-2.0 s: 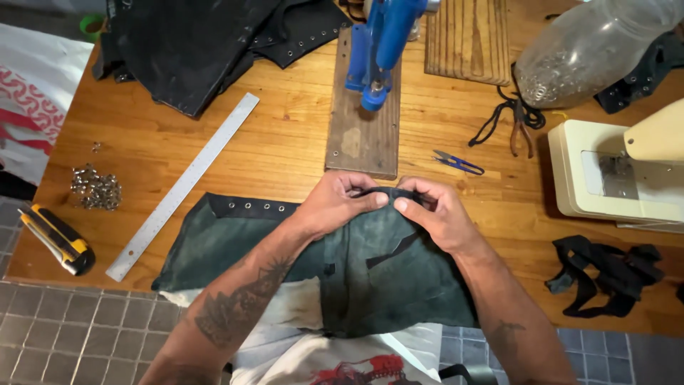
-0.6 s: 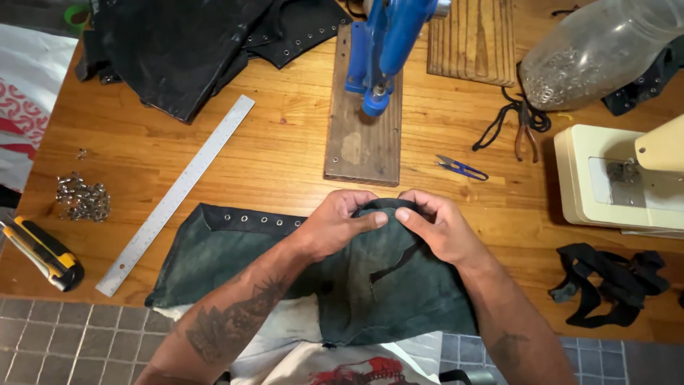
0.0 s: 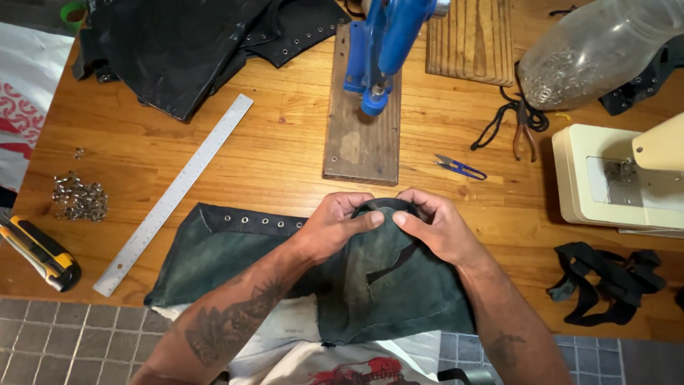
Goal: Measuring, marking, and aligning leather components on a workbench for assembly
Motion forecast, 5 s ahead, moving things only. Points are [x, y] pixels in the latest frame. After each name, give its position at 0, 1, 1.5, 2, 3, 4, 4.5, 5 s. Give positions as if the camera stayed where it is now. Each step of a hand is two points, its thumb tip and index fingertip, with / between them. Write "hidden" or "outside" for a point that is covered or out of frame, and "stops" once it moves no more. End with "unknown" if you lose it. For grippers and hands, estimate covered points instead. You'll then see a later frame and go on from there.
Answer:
dark green leather piece with eyelets: [338, 274] [340, 275] [338, 276] [337, 276] [336, 280] [330, 274] [331, 276] [321, 290]
blue thread snips: [461, 168] [461, 168] [461, 168] [461, 168] [461, 168] [448, 159] [442, 184] [419, 206]
left hand: [386, 217]/[384, 218] [388, 218]/[387, 216] [385, 220]/[386, 216] [384, 213]/[388, 216] [379, 223]/[388, 217] [368, 216]/[372, 184] [367, 221]/[376, 205] [383, 221]/[383, 210]
right hand: [393, 218]/[390, 215] [391, 221]/[393, 213] [392, 222]/[397, 219] [393, 222]/[407, 223] [398, 224]/[397, 224] [447, 165]/[456, 166] [440, 182]/[439, 175] [406, 208]/[407, 199]

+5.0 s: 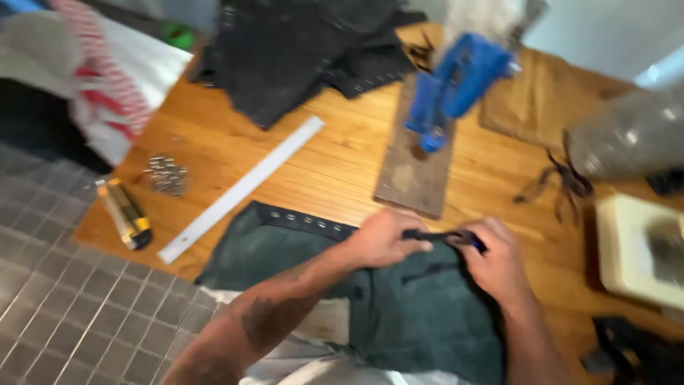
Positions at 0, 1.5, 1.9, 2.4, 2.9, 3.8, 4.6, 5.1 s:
dark green leather piece with eyelets: [358, 299] [363, 287] [364, 286] [363, 287] [365, 290] stops
blue thread snips: [464, 240] [443, 263] [442, 261] [444, 243] stops
left hand: [428, 247]/[429, 237] [423, 229]/[414, 242] [423, 229]/[412, 243] [426, 232]/[414, 247] [425, 236]/[422, 244] stops
right hand: [450, 240]/[452, 232] [433, 263]/[445, 246] [433, 258]/[444, 242] [447, 253]/[445, 236] [449, 255]/[447, 237] [447, 252]/[447, 236] [448, 256]/[447, 241] [446, 258]/[447, 249]

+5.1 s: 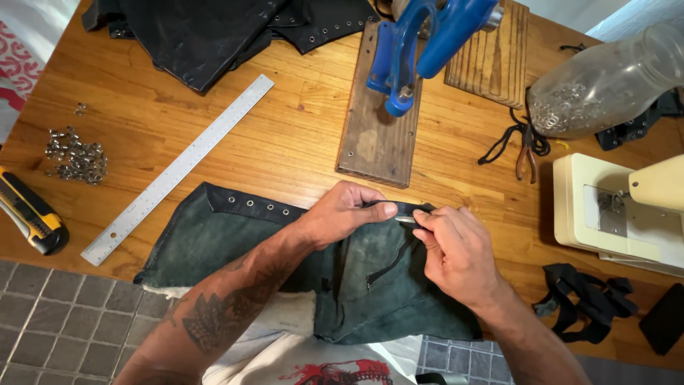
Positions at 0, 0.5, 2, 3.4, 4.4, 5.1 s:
blue thread snips: [414, 222] [412, 244] [411, 241] [414, 239] [405, 219] [435, 247]
right hand: [415, 231]/[415, 220] [411, 246]/[412, 234] [407, 239]/[409, 233] [413, 241]/[413, 230] [411, 223]/[410, 232] [422, 239]/[423, 229]

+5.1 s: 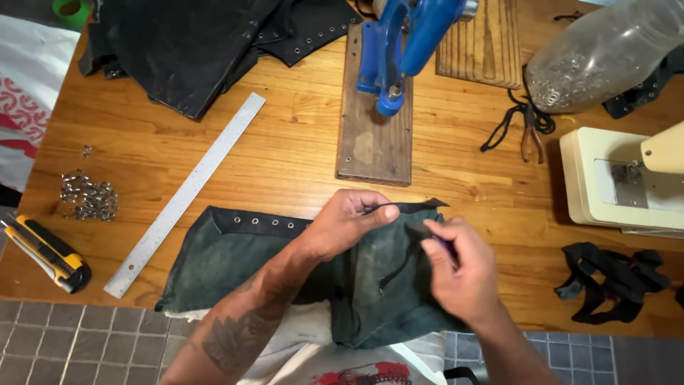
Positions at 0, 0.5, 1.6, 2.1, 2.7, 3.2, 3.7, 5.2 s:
blue thread snips: [442, 245] [419, 229] [418, 225] [420, 229] [417, 220] [423, 224] [433, 231] [412, 237]
left hand: [396, 210]/[394, 218] [395, 208]/[390, 222] [396, 208]/[397, 217] [395, 209]/[396, 218] [394, 213]/[393, 220] [399, 239]/[398, 225] stops
right hand: [429, 238]/[429, 228] [419, 238]/[421, 222] [421, 235]/[422, 216] [425, 238]/[423, 221] [422, 225]/[424, 216] [424, 228]/[431, 226] [428, 233]/[426, 228] [417, 249]/[419, 236]

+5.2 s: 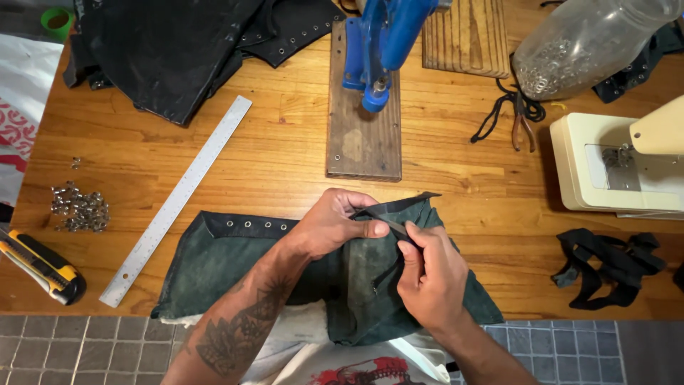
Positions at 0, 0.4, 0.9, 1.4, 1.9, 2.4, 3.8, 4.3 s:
dark green leather piece with eyelets: [333, 274] [332, 274] [334, 274] [311, 298] [308, 296] [322, 287] [313, 317] [320, 291]
blue thread snips: [402, 231] [402, 230] [461, 212] [465, 177] [478, 183] stops
small metal eyelet: hidden hidden hidden [402, 241] [402, 247] [433, 258] hidden hidden
left hand: [387, 229]/[387, 220] [387, 229]/[387, 219] [393, 237]/[390, 225] [426, 338]/[426, 322] [409, 337]/[409, 323] [394, 279]/[399, 267] [393, 256]/[392, 242] [374, 237]/[374, 229]
right hand: [407, 244]/[409, 230] [408, 241]/[409, 231] [451, 209]/[453, 201] [466, 188]/[468, 165] [399, 247]/[400, 242] [427, 249]/[429, 244] [401, 248]/[397, 246] [387, 232]/[385, 229]

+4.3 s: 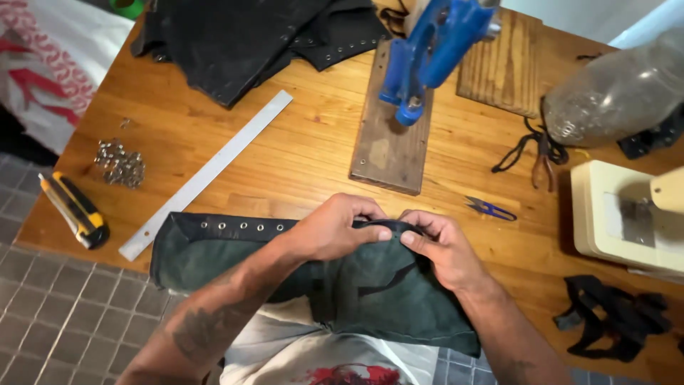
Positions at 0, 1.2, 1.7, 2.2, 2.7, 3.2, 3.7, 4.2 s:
dark green leather piece with eyelets: [326, 280] [341, 288] [340, 285] [341, 288] [340, 274] [355, 222] stops
left hand: [387, 238]/[388, 231] [394, 238]/[395, 237] [395, 239]/[395, 237] [397, 239]/[398, 240] [406, 219]/[402, 222] [415, 103]/[412, 107] [409, 98]/[404, 101] [409, 101]/[404, 87]
right hand: [399, 237]/[398, 234] [404, 243]/[408, 238] [404, 240]/[403, 239] [407, 243]/[412, 242] [424, 217]/[428, 223] [431, 100]/[440, 109] [429, 97]/[437, 104] [431, 97]/[438, 103]

